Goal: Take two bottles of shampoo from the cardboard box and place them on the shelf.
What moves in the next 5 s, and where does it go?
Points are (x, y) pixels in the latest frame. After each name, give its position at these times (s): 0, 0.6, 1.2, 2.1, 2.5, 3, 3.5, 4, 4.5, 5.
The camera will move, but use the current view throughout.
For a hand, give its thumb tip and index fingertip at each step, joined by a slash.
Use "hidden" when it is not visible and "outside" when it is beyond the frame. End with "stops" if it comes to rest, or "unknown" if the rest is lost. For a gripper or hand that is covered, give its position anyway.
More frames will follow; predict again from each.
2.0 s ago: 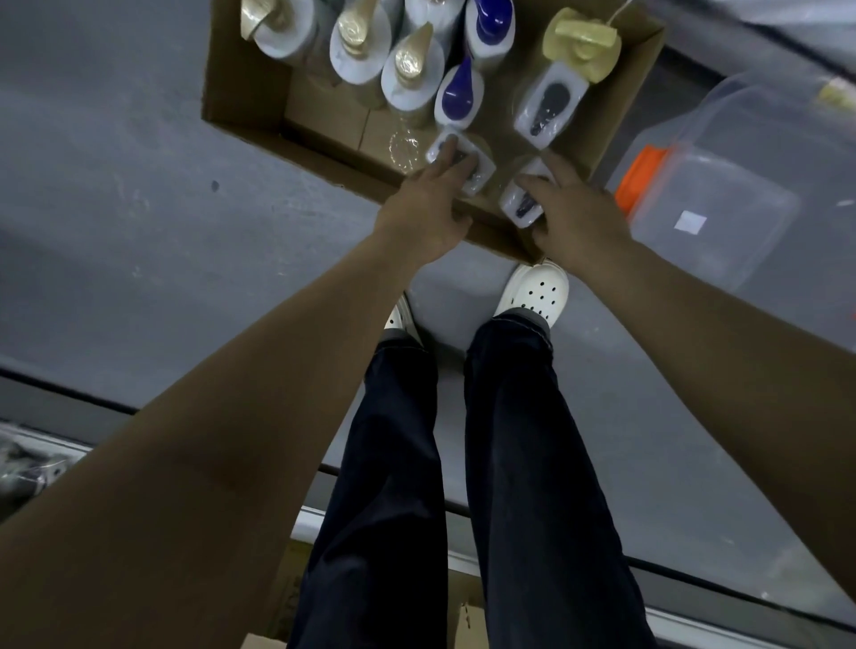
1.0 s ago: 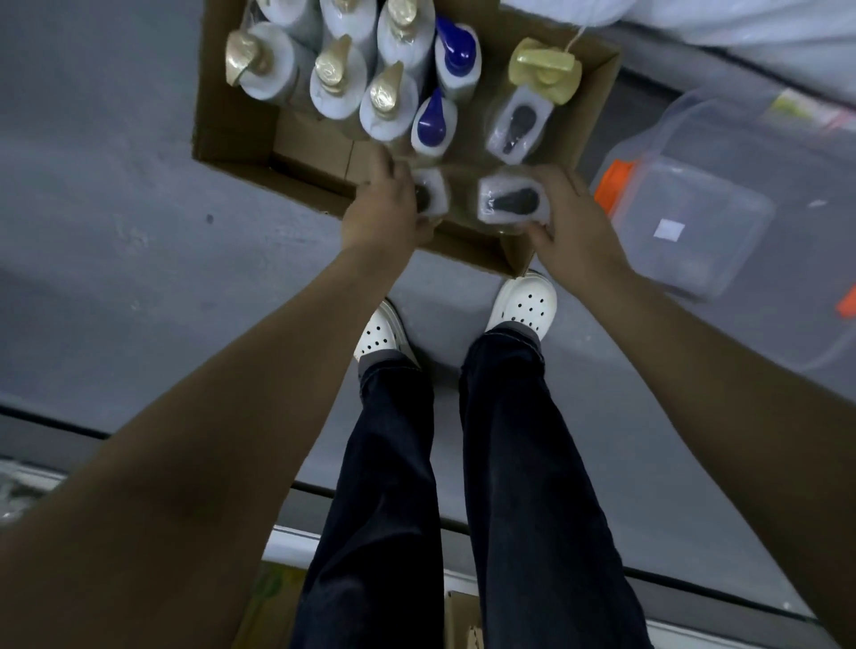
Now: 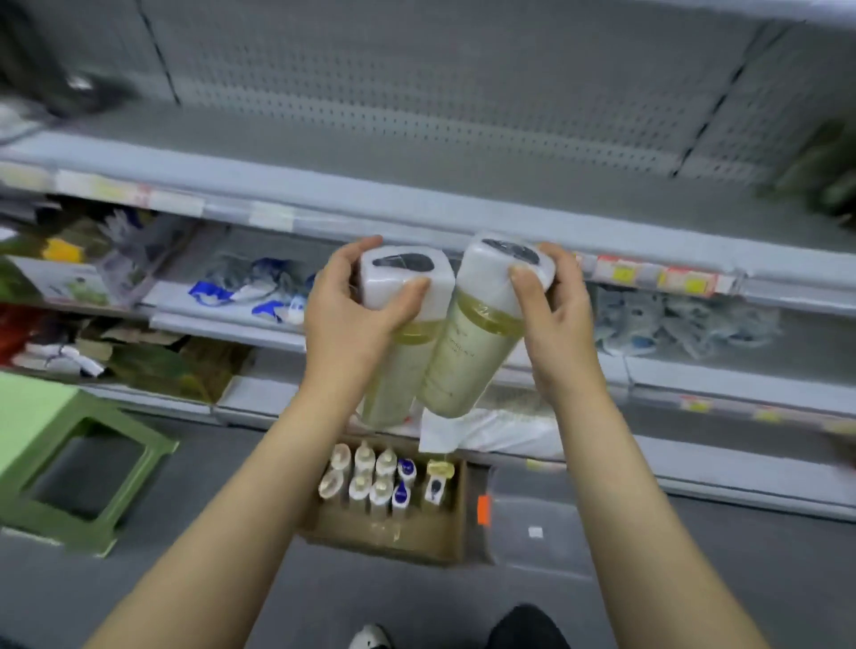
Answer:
clear shampoo bottle with white cap: (403, 337) outside outside outside outside outside outside outside outside outside
clear shampoo bottle with white cap: (484, 325) outside outside outside outside outside outside outside outside outside
left hand: (424, 279)/(388, 236) outside outside unknown
right hand: (513, 264)/(521, 244) outside outside unknown

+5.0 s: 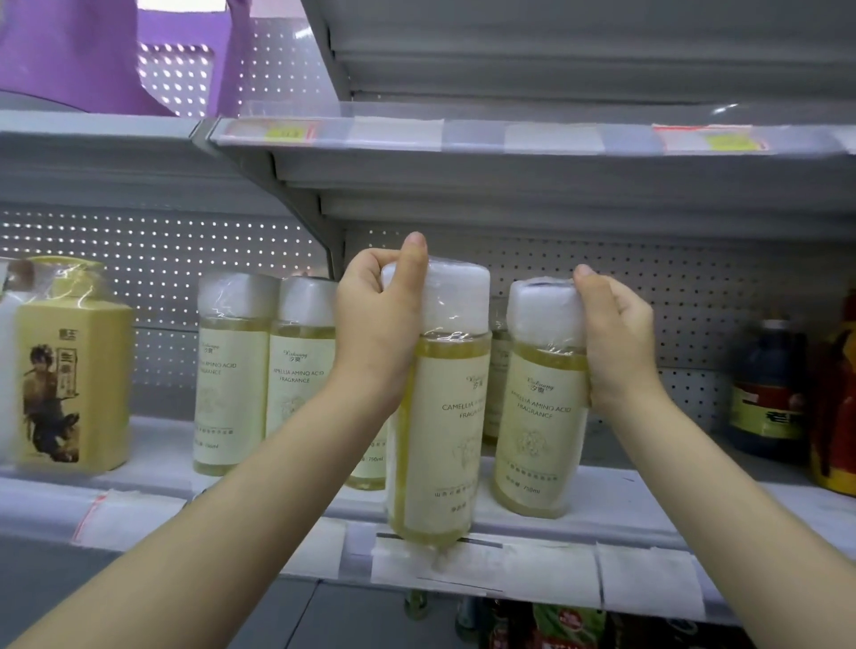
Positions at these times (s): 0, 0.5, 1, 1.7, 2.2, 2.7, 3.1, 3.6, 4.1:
clear shampoo bottle with white cap: (543, 399) (534, 401) (530, 404) (530, 403) (523, 399) (522, 394) (519, 387) stops
right hand: (580, 263)/(573, 304) (561, 270)/(553, 302) (549, 277)/(539, 309) (516, 456)/(540, 377) (504, 452)/(522, 383) (500, 441)/(521, 389) (494, 430)/(510, 382) stops

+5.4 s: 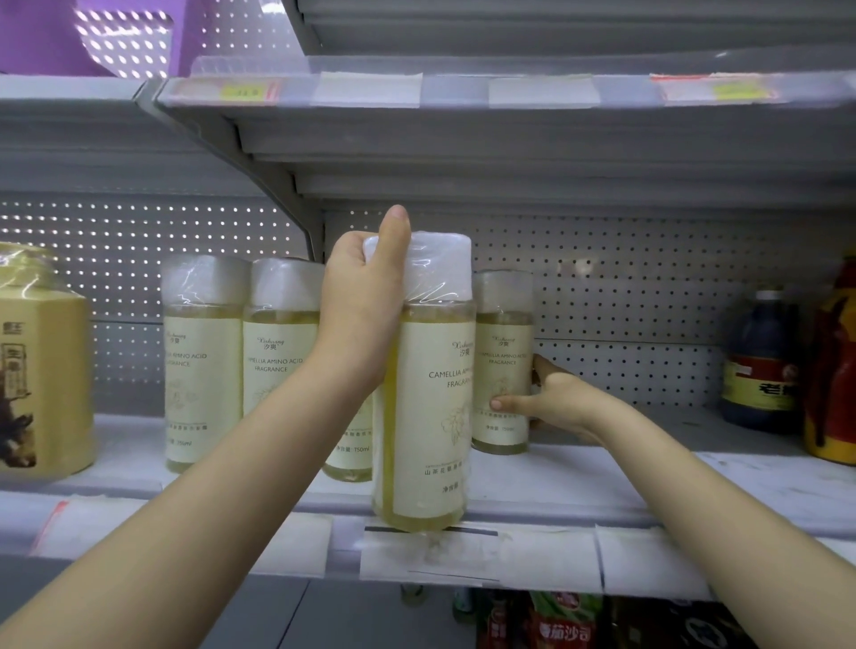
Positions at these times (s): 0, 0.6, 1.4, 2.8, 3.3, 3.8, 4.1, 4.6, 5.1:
clear shampoo bottle with white cap: (425, 383) (425, 388) (515, 344) (511, 377) stops
clear shampoo bottle with white cap: (503, 363) (503, 332) hidden hidden hidden hidden hidden hidden hidden
left hand: (394, 202)/(391, 254) (391, 200)/(398, 240) (455, 284)/(439, 247) (450, 291)/(429, 254) (449, 292)/(430, 253) (452, 314)/(434, 253) (458, 314)/(439, 253) stops
right hand: (487, 406)/(502, 364) (463, 375)/(457, 347) (526, 337)/(518, 312) (489, 423)/(537, 335) (494, 421)/(533, 331) (503, 422)/(514, 350) (504, 423)/(517, 355) stops

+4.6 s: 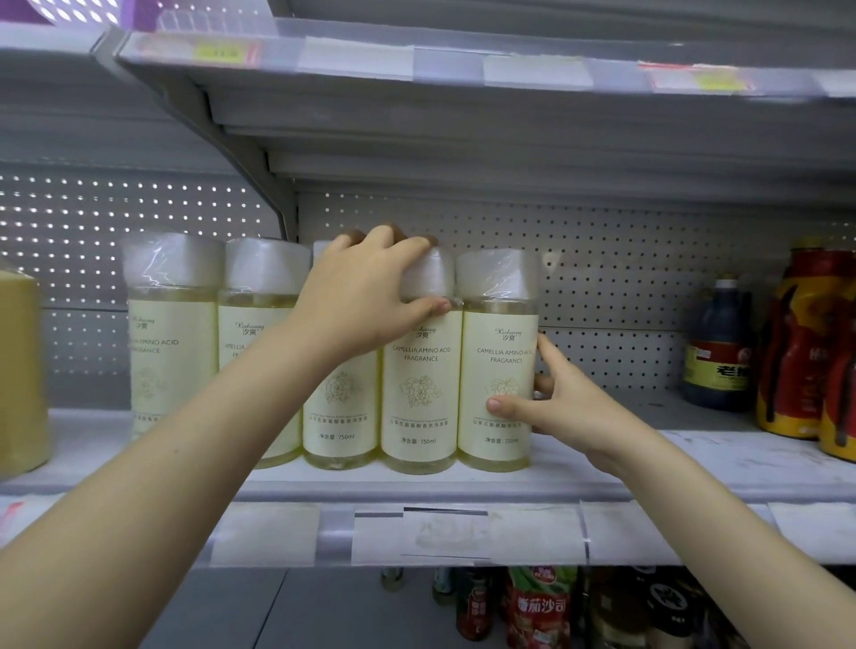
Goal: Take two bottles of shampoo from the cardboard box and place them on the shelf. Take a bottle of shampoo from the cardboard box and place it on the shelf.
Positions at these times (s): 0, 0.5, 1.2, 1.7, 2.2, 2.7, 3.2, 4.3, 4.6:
left hand: (451, 295)/(429, 232) (450, 296)/(428, 230) (386, 294)/(367, 224) (178, 359)/(186, 265) outside unknown
right hand: (487, 406)/(505, 339) (487, 410)/(509, 338) (478, 331)/(524, 273) (277, 338)/(321, 292) outside outside unknown

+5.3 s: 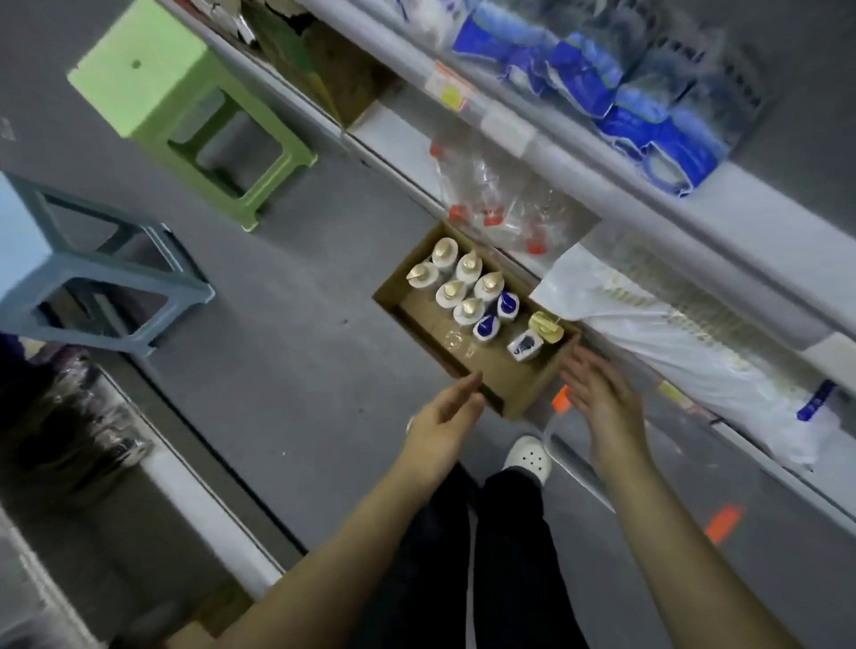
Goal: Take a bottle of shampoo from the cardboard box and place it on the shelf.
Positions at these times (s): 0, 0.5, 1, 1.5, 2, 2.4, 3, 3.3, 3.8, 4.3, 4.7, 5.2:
clear shampoo bottle with white cap: (524, 347) (524, 347) (524, 347) (530, 344) (517, 353) (509, 351) (506, 350) (500, 351) (471, 290) hidden hidden hidden
yellow pump shampoo bottle: (544, 328) (544, 328) (544, 328) (543, 327) (544, 327) (533, 337) (542, 336) (538, 343) (560, 308) hidden hidden hidden
left hand: (480, 391)/(482, 370) (501, 366)/(496, 357) (520, 357)/(510, 335) (524, 358)/(515, 332) (507, 363)/(505, 353) (500, 367)/(504, 348) (508, 362)/(496, 339) (501, 364)/(490, 336) (478, 306)/(457, 266) unknown
right hand: (586, 365)/(573, 348) (549, 350)/(547, 343) (552, 342)/(549, 328) (548, 347)/(553, 323) (544, 345)/(551, 320) (537, 345)/(541, 336) (548, 339)/(549, 330) (548, 343)/(552, 342) (599, 300)/(597, 290) unknown

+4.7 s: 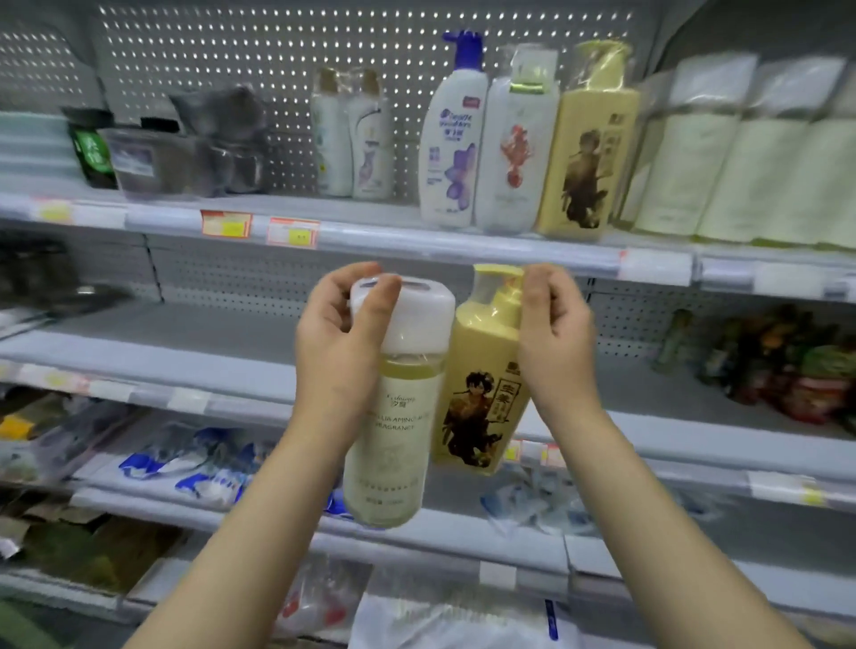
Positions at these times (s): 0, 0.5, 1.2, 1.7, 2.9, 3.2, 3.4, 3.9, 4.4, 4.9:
clear shampoo bottle with white cap: (397, 401) (580, 316) (821, 249) outside outside outside outside outside outside outside
yellow pump shampoo bottle: (484, 381) (668, 309) outside outside outside outside outside stops
left hand: (385, 279)/(382, 271) (608, 152)/(582, 167) outside outside outside outside outside outside outside outside
right hand: (531, 267)/(510, 289) (737, 168)/(702, 206) outside outside outside outside outside outside outside outside

